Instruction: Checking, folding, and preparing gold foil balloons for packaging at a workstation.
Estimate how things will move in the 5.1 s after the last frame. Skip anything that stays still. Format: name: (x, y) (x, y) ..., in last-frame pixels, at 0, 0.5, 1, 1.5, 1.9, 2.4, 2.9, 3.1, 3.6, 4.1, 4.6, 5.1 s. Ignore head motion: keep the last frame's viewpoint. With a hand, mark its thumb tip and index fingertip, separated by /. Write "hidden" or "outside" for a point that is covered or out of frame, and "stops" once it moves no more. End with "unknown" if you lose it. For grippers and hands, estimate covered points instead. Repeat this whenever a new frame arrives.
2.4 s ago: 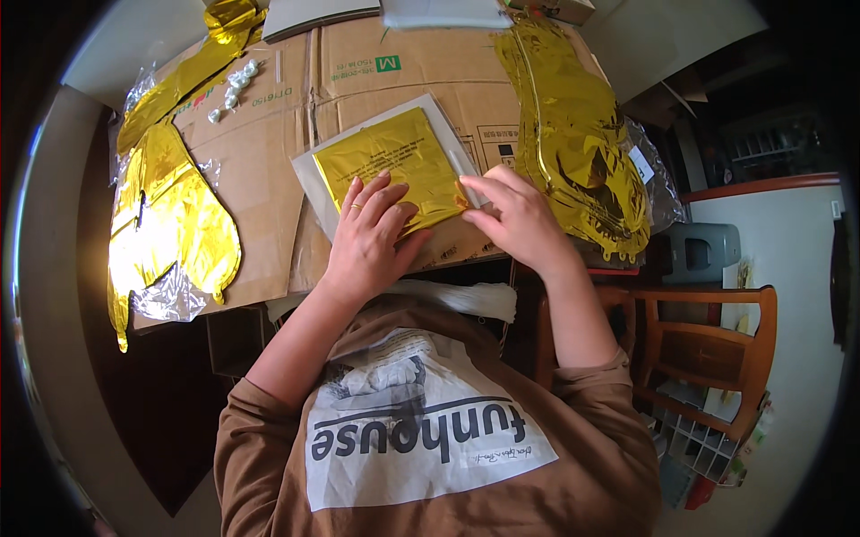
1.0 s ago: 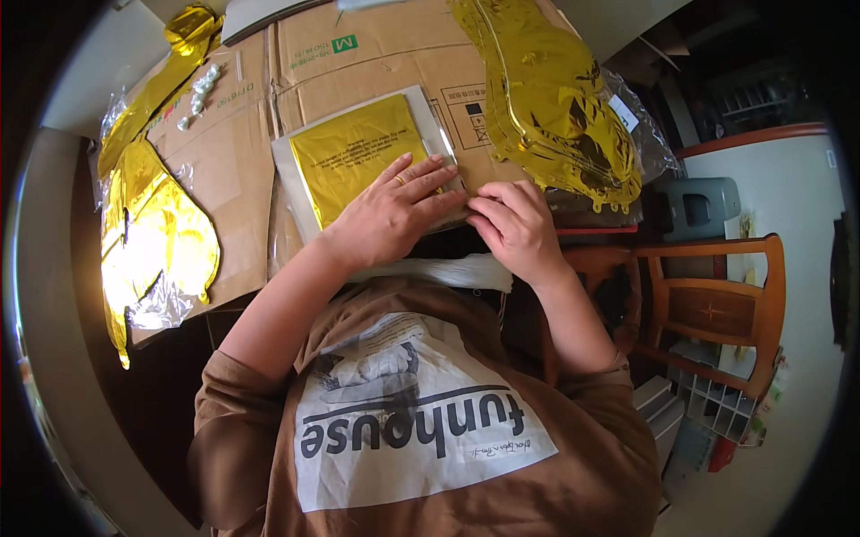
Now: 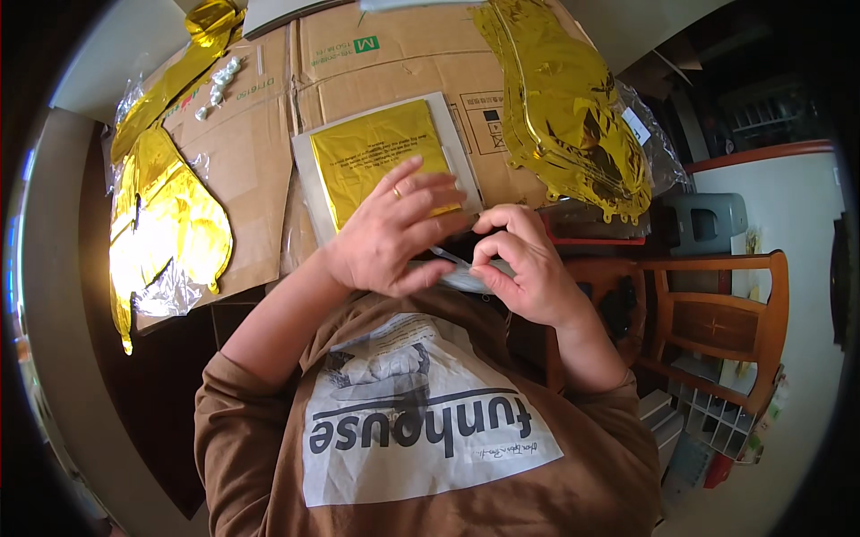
clear packet with folded gold balloons: (384, 165) (384, 174) (385, 174) (386, 177) (385, 178) (382, 175) (379, 186) (378, 190) (381, 191) (382, 186) (423, 148) (422, 158)
left hand: (444, 247)/(467, 216) (245, 309)/(252, 310) (221, 336)/(200, 329) (337, 299)/(334, 256) (330, 269)/(329, 251) (323, 253)/(320, 259) (335, 274)/(326, 267) (342, 278)/(330, 261) (337, 273)/(327, 271) (331, 268)/(325, 268) (352, 268)/(348, 260) (421, 273)/(422, 199)
right hand: (474, 270)/(485, 262) (467, 259)/(474, 224) (470, 239)/(452, 201) (461, 236)/(452, 214) (462, 233)/(456, 218) (463, 211)/(475, 208) (466, 231)/(470, 224) (466, 233)/(469, 226) (465, 234)/(466, 229) (469, 222)/(472, 209) (487, 196)/(487, 175) (494, 207)/(499, 179)

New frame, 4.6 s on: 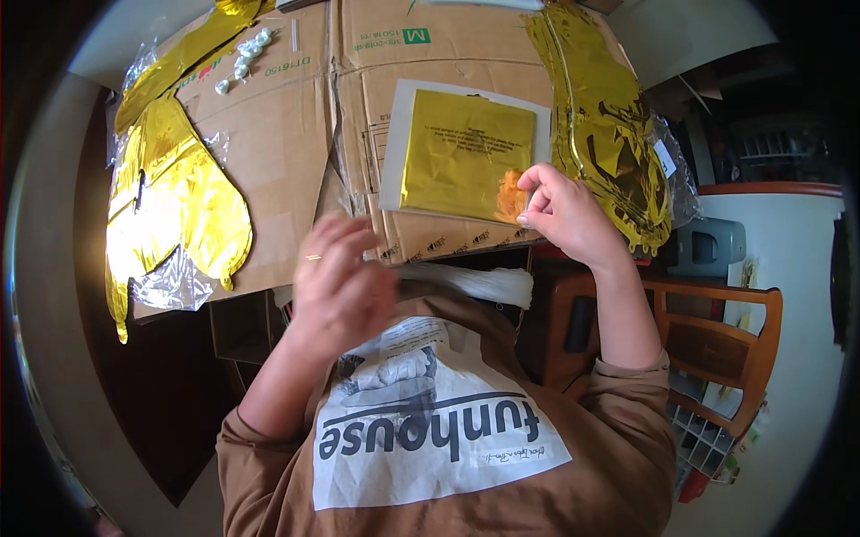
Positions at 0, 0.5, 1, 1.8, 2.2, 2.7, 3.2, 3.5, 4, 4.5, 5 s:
clear packet with folded gold balloons: (466, 156) (466, 167) (469, 162) (474, 228) (480, 189) (511, 192) (712, 249) hidden hidden hidden hidden
left hand: (388, 278)/(385, 270) (452, 285)/(463, 211) (447, 283)/(460, 210) (377, 292)/(393, 271) (403, 187)/(357, 99) (432, 161)/(426, 93) (390, 255)/(396, 204) (320, 282)/(324, 253) (153, 274)/(149, 253) (143, 336)/(134, 323) (166, 338)/(162, 329)
right hand: (526, 215)/(528, 193) (530, 226)/(538, 198) (462, 261)/(481, 196) (555, 251)/(545, 245) (549, 212)/(566, 146) (611, 179)/(598, 159) (711, 278)/(713, 277) (606, 208)/(606, 207) (678, 234)/(678, 224) (266, 389)/(263, 382) (245, 385)/(247, 380)

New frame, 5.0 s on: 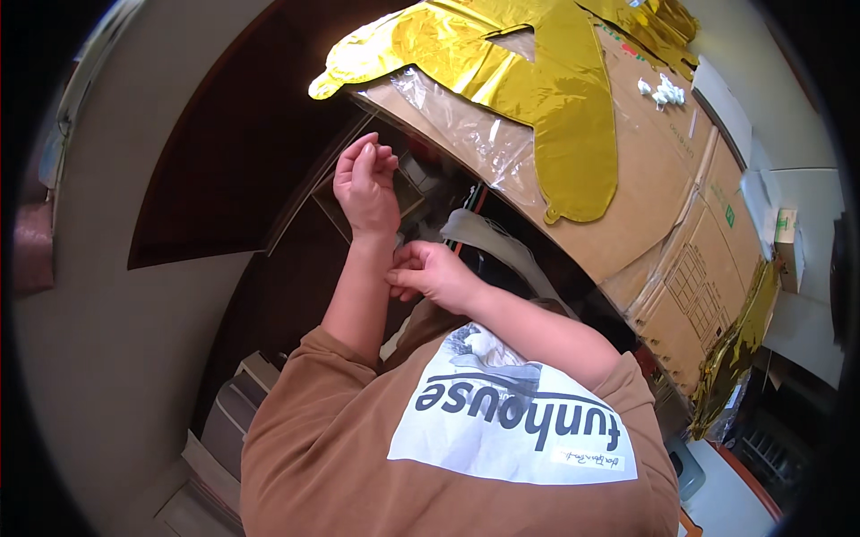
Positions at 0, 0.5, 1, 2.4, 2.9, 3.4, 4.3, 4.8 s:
gold foil letter A balloon: (497, 74) (497, 74) (497, 74) (507, 80) (498, 69) (493, 64) (483, 83) (438, 55)
left hand: (362, 147)/(365, 136) (415, 254)/(419, 249) (360, 202)/(350, 193) (556, 208)/(539, 193) (559, 134)/(550, 140) (556, 99)/(555, 86) (544, 55)/(542, 49) outside
right hand: (392, 271)/(391, 266) (423, 261)/(421, 258) (498, 289)/(488, 275) (622, 194)/(620, 184) (585, 198)/(605, 171) (562, 198)/(581, 136) (567, 133)/(575, 102) (559, 110)/(570, 81)

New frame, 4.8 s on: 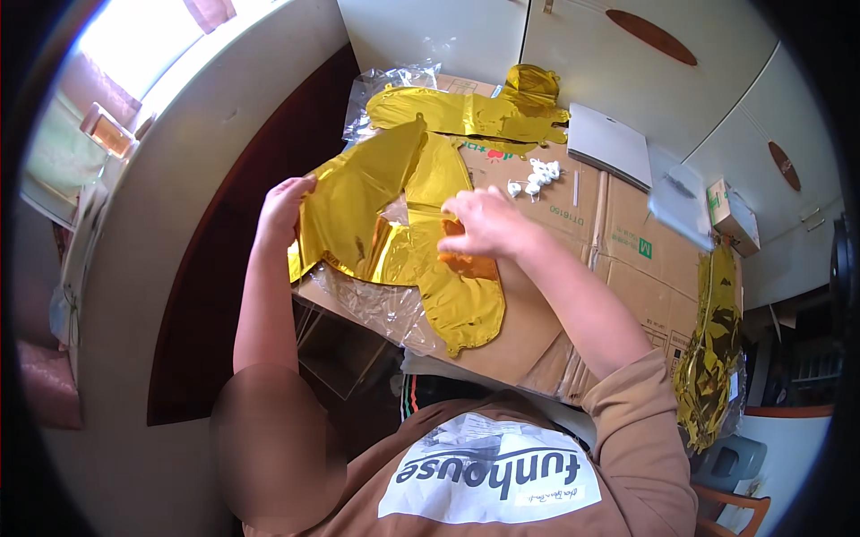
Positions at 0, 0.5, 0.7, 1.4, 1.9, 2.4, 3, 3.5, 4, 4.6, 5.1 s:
gold foil letter A balloon: (356, 215) (304, 215) (259, 228) (357, 230) (533, 301) (538, 300) (533, 323) (533, 314) (434, 279) (385, 220) (406, 226)
gold foil letter A balloon: hidden hidden hidden hidden (560, 355) (556, 366) (574, 339) (587, 369) (590, 311) (598, 284) (627, 288)
left hand: (313, 178)/(317, 185) (238, 188)/(243, 193) (180, 230)/(188, 227) (488, 293)/(479, 286) (608, 330)/(601, 334) (613, 331)/(599, 342) (543, 355)/(546, 341) (566, 387)/(566, 378) (292, 254)/(306, 246) (271, 193)/(275, 192) (280, 196)/(269, 177)
right hand: (445, 252)/(449, 217) (422, 233)/(425, 184) (424, 233)/(427, 180) (543, 191)/(504, 203) (630, 322)/(619, 332) (623, 332)/(611, 334) (624, 335)/(616, 323) (606, 312)/(604, 309) (658, 303)/(658, 311) (671, 266)/(674, 275) (688, 270)/(692, 277)

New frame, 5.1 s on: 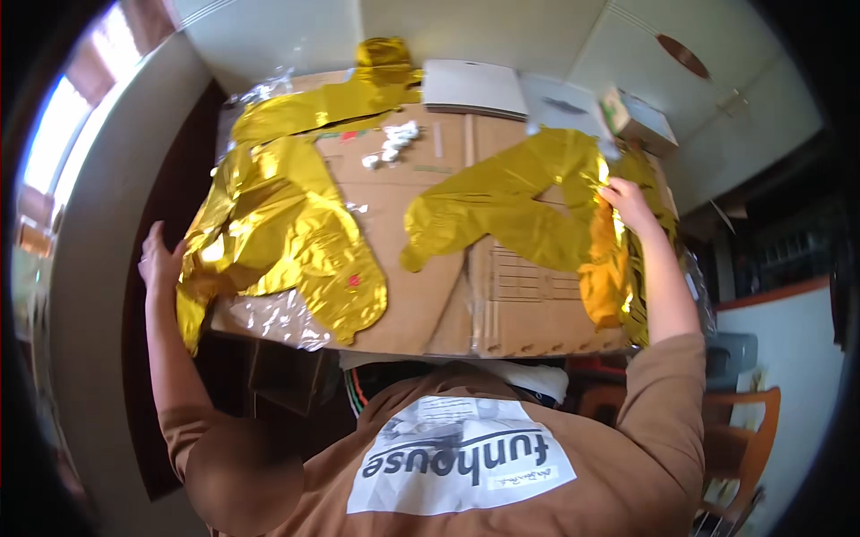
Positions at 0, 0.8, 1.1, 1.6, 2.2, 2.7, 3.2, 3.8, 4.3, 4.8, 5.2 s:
gold foil letter A balloon: (537, 222) (491, 249) (501, 243) (504, 253) (443, 297) stops
gold foil bottle-shaped balloon: (652, 215) (652, 215) (652, 215) (652, 215) (645, 258) (651, 256) (674, 241) (780, 418) (592, 230) (536, 241) (537, 250)
left hand: (174, 245)/(161, 231) (360, 267)/(368, 222) (434, 313)/(447, 266) (447, 312)/(463, 267) (625, 220)/(626, 210) (629, 228)/(653, 201) (632, 234)/(637, 212) (640, 243)/(644, 206) (489, 217)/(492, 189) (482, 260)/(483, 221) (480, 259)/(482, 220)
right hand: (593, 184)/(602, 189) (532, 277)/(536, 230) (563, 271)/(564, 243) (641, 210)/(651, 213) (638, 213)/(639, 215) (661, 201)/(662, 213) (697, 203)/(696, 205) unknown

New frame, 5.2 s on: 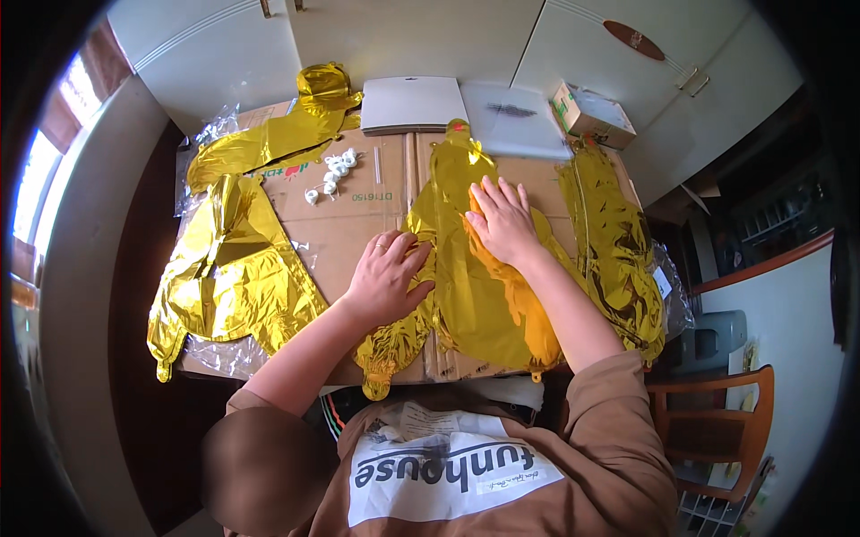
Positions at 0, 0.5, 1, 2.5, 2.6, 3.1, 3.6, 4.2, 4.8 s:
gold foil letter L balloon: (279, 137) (279, 137) (279, 137) (265, 150) (266, 148) (265, 151) (265, 152) (257, 156) (117, 170)
left hand: (430, 284)/(427, 244) (448, 297)/(455, 262) (449, 300)/(455, 261) (356, 108)/(348, 106) (354, 102)/(347, 103) (343, 101)/(345, 94) (347, 103)/(344, 106) (320, 88)/(320, 90) unknown
right hand: (468, 214)/(477, 185) (477, 163)/(494, 162) (488, 160)/(497, 162) (467, 209)/(470, 194) (463, 196)/(467, 181) (444, 174)/(448, 164) (386, 106)/(388, 109) (351, 122)/(349, 122) (330, 132)/(333, 118)

